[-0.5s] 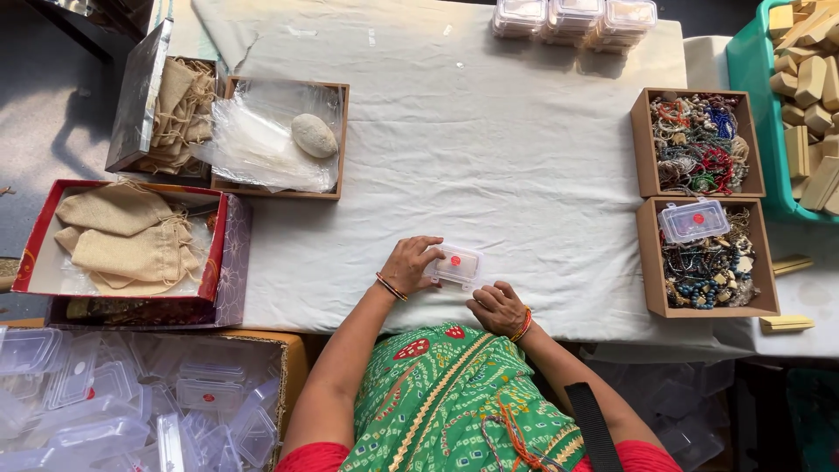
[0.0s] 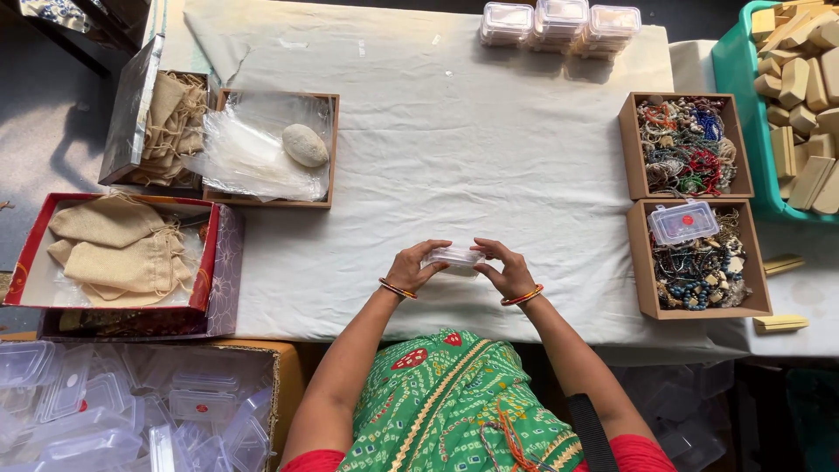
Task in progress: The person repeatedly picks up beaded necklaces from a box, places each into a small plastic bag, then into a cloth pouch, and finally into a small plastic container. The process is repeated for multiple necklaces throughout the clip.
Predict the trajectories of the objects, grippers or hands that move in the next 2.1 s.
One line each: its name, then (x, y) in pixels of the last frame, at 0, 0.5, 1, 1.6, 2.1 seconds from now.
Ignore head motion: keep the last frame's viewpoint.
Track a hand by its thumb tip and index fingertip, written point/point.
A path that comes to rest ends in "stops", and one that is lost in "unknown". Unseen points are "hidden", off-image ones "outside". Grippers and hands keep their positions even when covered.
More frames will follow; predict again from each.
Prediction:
small clear plastic container with red sticker: (455, 258) (483, 252) (551, 153) (639, 50) (635, 44)
left hand: (448, 267)/(449, 242) (475, 256)/(470, 239) (492, 229)/(473, 185) (483, 227)/(467, 184) (484, 226)/(470, 183)
right hand: (475, 266)/(476, 238) (500, 254)/(497, 233) (559, 168)/(561, 150) (643, 53)/(642, 54) (616, 59)/(630, 39)

